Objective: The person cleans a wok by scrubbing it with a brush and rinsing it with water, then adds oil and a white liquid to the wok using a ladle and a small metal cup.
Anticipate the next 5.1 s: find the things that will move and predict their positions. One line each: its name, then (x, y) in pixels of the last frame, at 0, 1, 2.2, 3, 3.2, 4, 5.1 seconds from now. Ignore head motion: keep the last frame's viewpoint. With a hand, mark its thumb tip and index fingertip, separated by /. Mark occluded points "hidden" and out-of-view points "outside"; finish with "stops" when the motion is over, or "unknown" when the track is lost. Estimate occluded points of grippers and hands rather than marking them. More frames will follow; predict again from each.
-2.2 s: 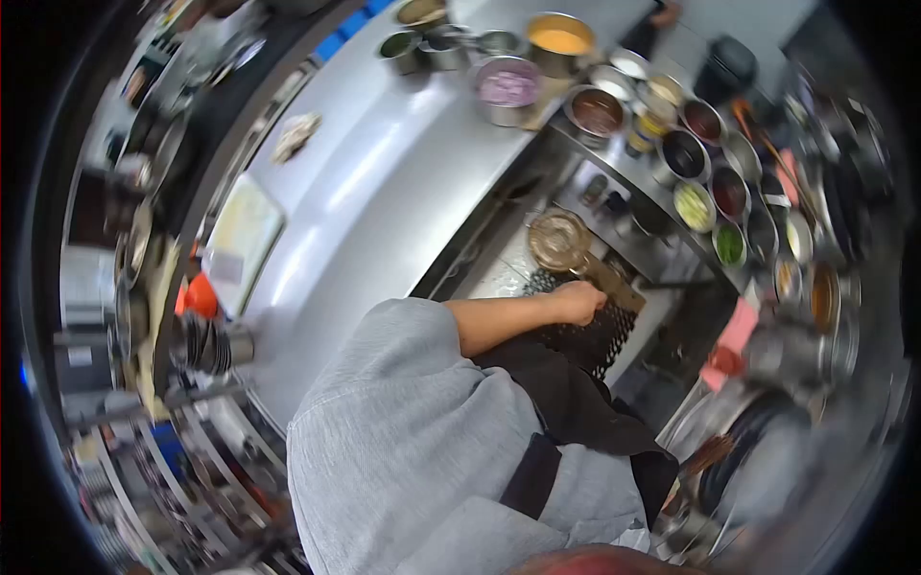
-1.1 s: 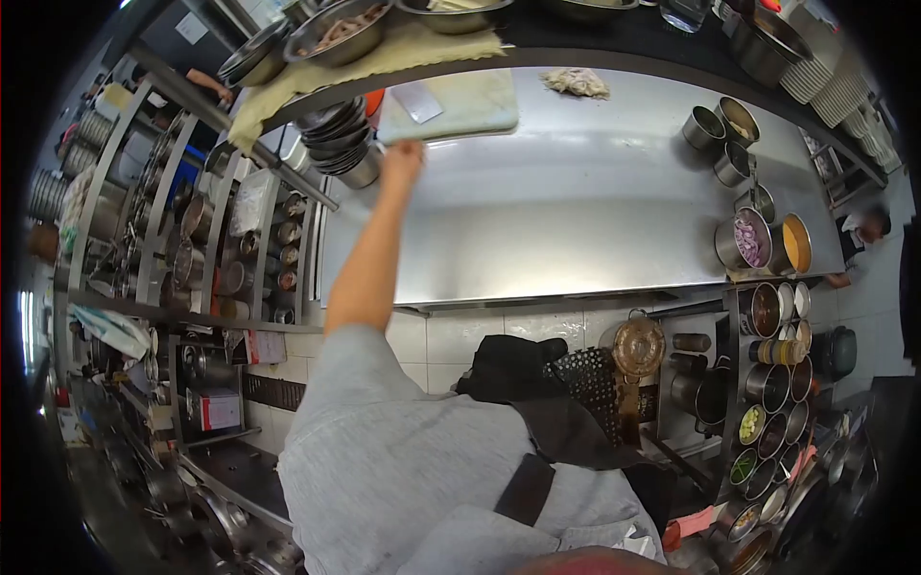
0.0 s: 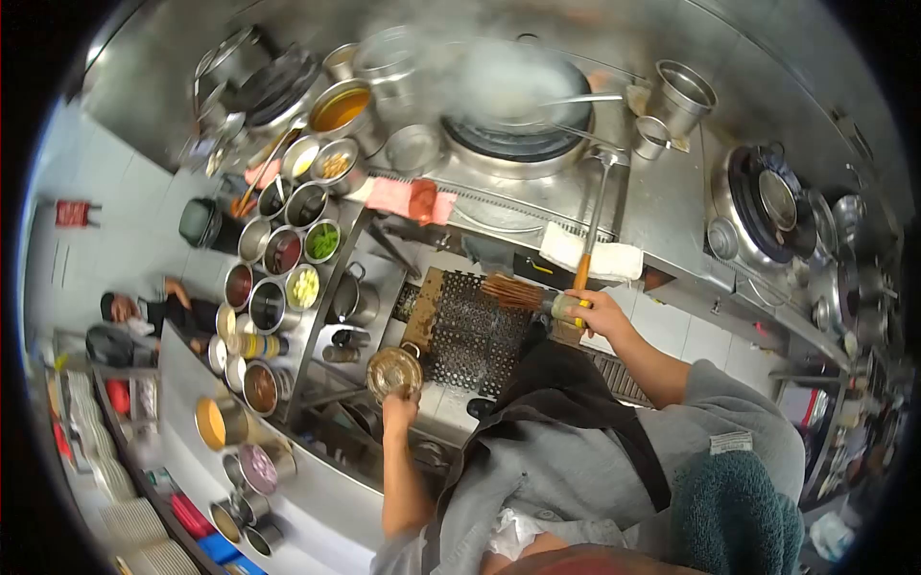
bamboo wok brush: (532, 298) (654, 262) (523, 92) (533, 108) (561, 83) (622, 103) (502, 114)
perforated metal skimmer: (530, 103) (539, 92) (491, 90) (447, 68) (409, 71) (410, 140) (410, 140)
wire-handled mesh strainer: hidden (511, 97) (511, 97) (511, 97) (511, 97) (511, 97) (492, 102)
left hand: (415, 392)/(406, 385) (605, 80)/(611, 84) (446, 113)/(453, 116) (406, 135)/(405, 128) (373, 152)/(372, 146) (493, 140)/(502, 149) (434, 129)/(431, 130)
right hand: (570, 310)/(566, 295) (680, 272)/(680, 268) (516, 84)/(522, 79) (534, 93)/(537, 86) (566, 80)/(573, 73) (626, 99)/(634, 96) (504, 99)/(511, 95)

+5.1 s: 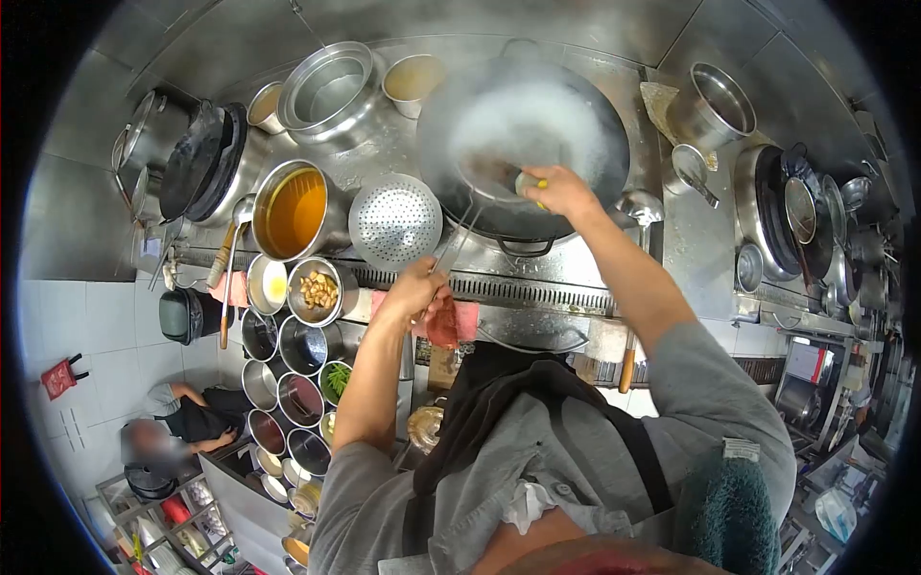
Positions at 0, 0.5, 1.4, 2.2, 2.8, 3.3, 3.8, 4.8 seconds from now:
bamboo wok brush: (511, 177) (553, 156) (593, 130) (608, 174) (623, 315) stops
wire-handled mesh strainer: (497, 164) (534, 181) (476, 155) (467, 128) (377, 134) (338, 79) (605, 70) (674, 46)
long metal ladle with wooden grip: (638, 287) (638, 287) (638, 287) (638, 287) (642, 276) (681, 258) (768, 146) (792, 132)
left hand: (449, 277)/(446, 280) (452, 301)/(454, 302) (416, 306)/(417, 309) (372, 294)/(369, 277) (322, 239)/(320, 236) (328, 244)/(315, 227) (588, 249)/(592, 244) (712, 178)/(710, 170)
right hand: (528, 188)/(531, 169) (558, 162)/(560, 152) (606, 150)/(603, 134) (632, 206)/(635, 182) (618, 339)/(632, 319) (675, 364)/(685, 349) (796, 204)/(790, 196) (847, 187)/(845, 176)

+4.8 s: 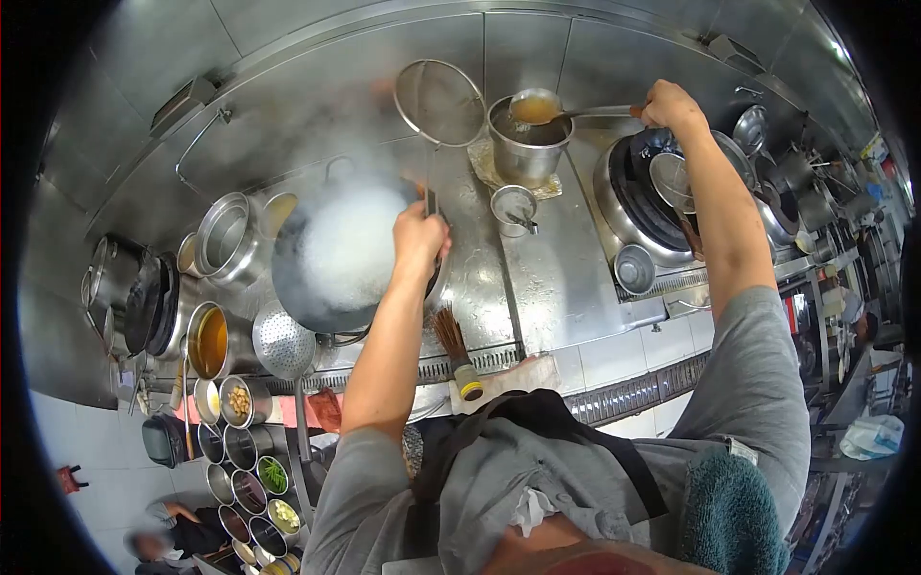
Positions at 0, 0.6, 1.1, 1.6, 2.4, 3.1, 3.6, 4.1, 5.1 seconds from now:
wire-handled mesh strainer: (439, 106) (533, 120) stops
long metal ladle with wooden grip: (583, 112) (594, 95) (533, 113) (298, 255) (214, 251) (244, 182) (431, 150) (266, 167) (208, 231)
left hand: (439, 220)/(443, 213) (537, 197)/(539, 203) (493, 285)/(482, 252) (321, 320)/(327, 318) (200, 259)/(199, 262) (216, 190)/(242, 188) (414, 124)/(424, 145) (266, 204)/(266, 211) (193, 233)/(191, 238)
right hand: (654, 122)/(651, 113) (658, 114)/(659, 105) (573, 193)/(576, 200) (331, 343)/(334, 336) (541, 499)/(546, 500) (586, 471)/(579, 471) (603, 477)/(598, 478) (576, 491)/(568, 493) (549, 485)/(543, 486)

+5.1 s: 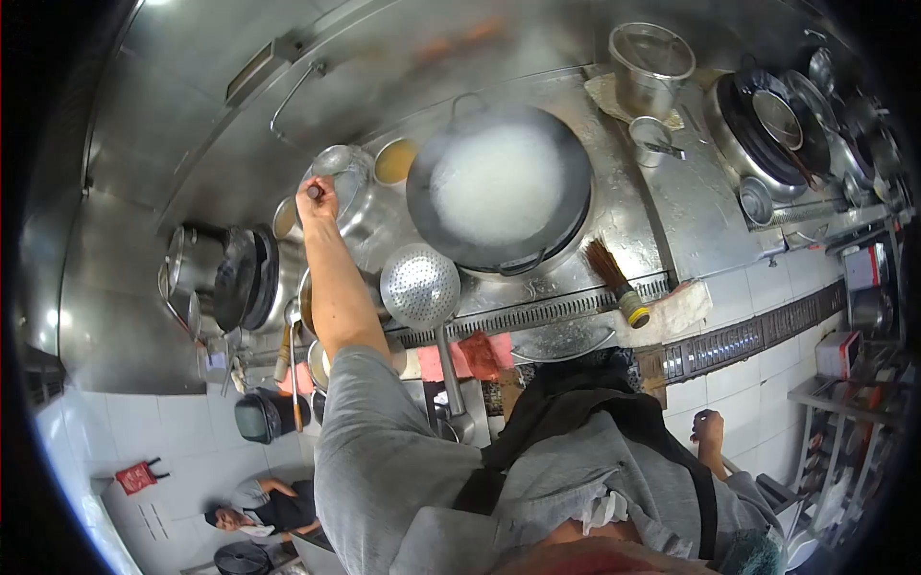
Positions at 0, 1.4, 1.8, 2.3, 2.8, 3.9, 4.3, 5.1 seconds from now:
long metal ladle with wooden grip: (331, 172) (348, 159) (327, 211) (314, 164) (330, 195) (586, 70) (532, 58) (330, 200)
left hand: (312, 176)/(309, 182) (357, 198)/(352, 201) (332, 218)/(329, 221) (307, 174)/(302, 179) (314, 204)/(313, 207) (564, 47)/(568, 52) (525, 87)/(524, 87) (316, 208)/(318, 207)
right hand: (700, 417)/(695, 419) (711, 405)/(706, 408) (698, 411)/(693, 413) (693, 412)/(689, 414) (694, 432)/(689, 434) (726, 424)/(719, 425) (713, 438)/(704, 441) (692, 431)/(685, 433)

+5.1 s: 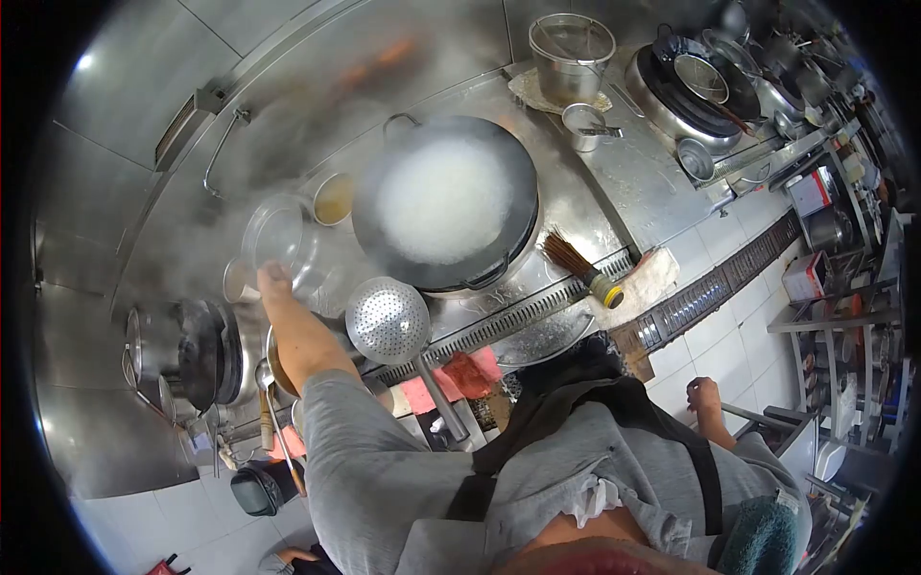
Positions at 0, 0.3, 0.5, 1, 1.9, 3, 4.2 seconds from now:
bamboo wok brush: (581, 267) (581, 267) (581, 267) (581, 267) (576, 264) (672, 180) (463, 162)
long metal ladle with wooden grip: (278, 252) (277, 242) (275, 217) (406, 79) (565, 104) (604, 175) (610, 225)
left hand: (265, 263)/(266, 261) (253, 254)/(254, 256) (253, 222)/(255, 229) (370, 77)/(387, 90) (548, 137)/(533, 135) (617, 250)/(594, 226) (469, 378)/(453, 380)
right hand: (693, 388)/(687, 392) (693, 387)/(688, 392) (693, 375)/(688, 380) (717, 361)/(709, 366) (615, 287)/(612, 260) (695, 203)/(697, 183) (473, 177)/(466, 169)

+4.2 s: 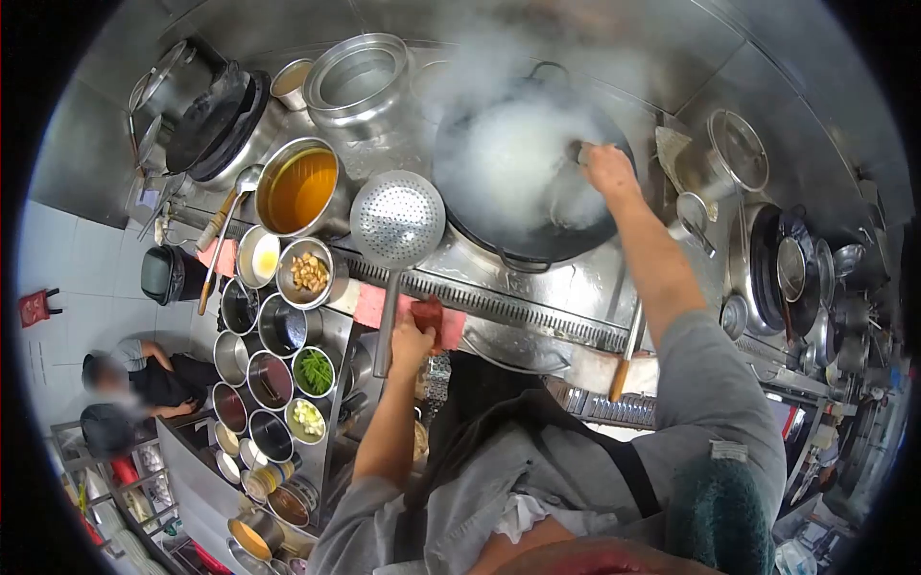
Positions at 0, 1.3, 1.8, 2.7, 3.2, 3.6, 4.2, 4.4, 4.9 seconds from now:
large black wok: (532, 170) (532, 170) (532, 170) (489, 139) (522, 160) (504, 169) (503, 182) (530, 172) (535, 169)
bamboo wok brush: (578, 152) (647, 205) (623, 251) (509, 273) (523, 279) (608, 266) (599, 332) stops
long metal ladle with wooden grip: (635, 319) (635, 319) (635, 319) (635, 319) (635, 319) (635, 319) (656, 321) (641, 307) (684, 237)
dark red folded cloth: (427, 319) (476, 280) (508, 259) (394, 202) (420, 274) (416, 266) (473, 293) (492, 253) (421, 302)
left hand: (431, 330)/(414, 319) (483, 264)/(489, 263) (517, 257)/(519, 246) (400, 212)/(412, 197) (427, 286)/(422, 252) (427, 280)/(423, 259) (482, 296)/(480, 282) (497, 256)/(499, 243) (428, 307)/(406, 291)
right hand: (585, 175)/(585, 163) (677, 241)/(682, 225) (650, 312)/(664, 285) (543, 333)/(547, 301) (557, 319)/(562, 288) (624, 314)/(635, 294) (622, 377)/(634, 364) (612, 375)/(626, 357) (640, 363)/(647, 352)

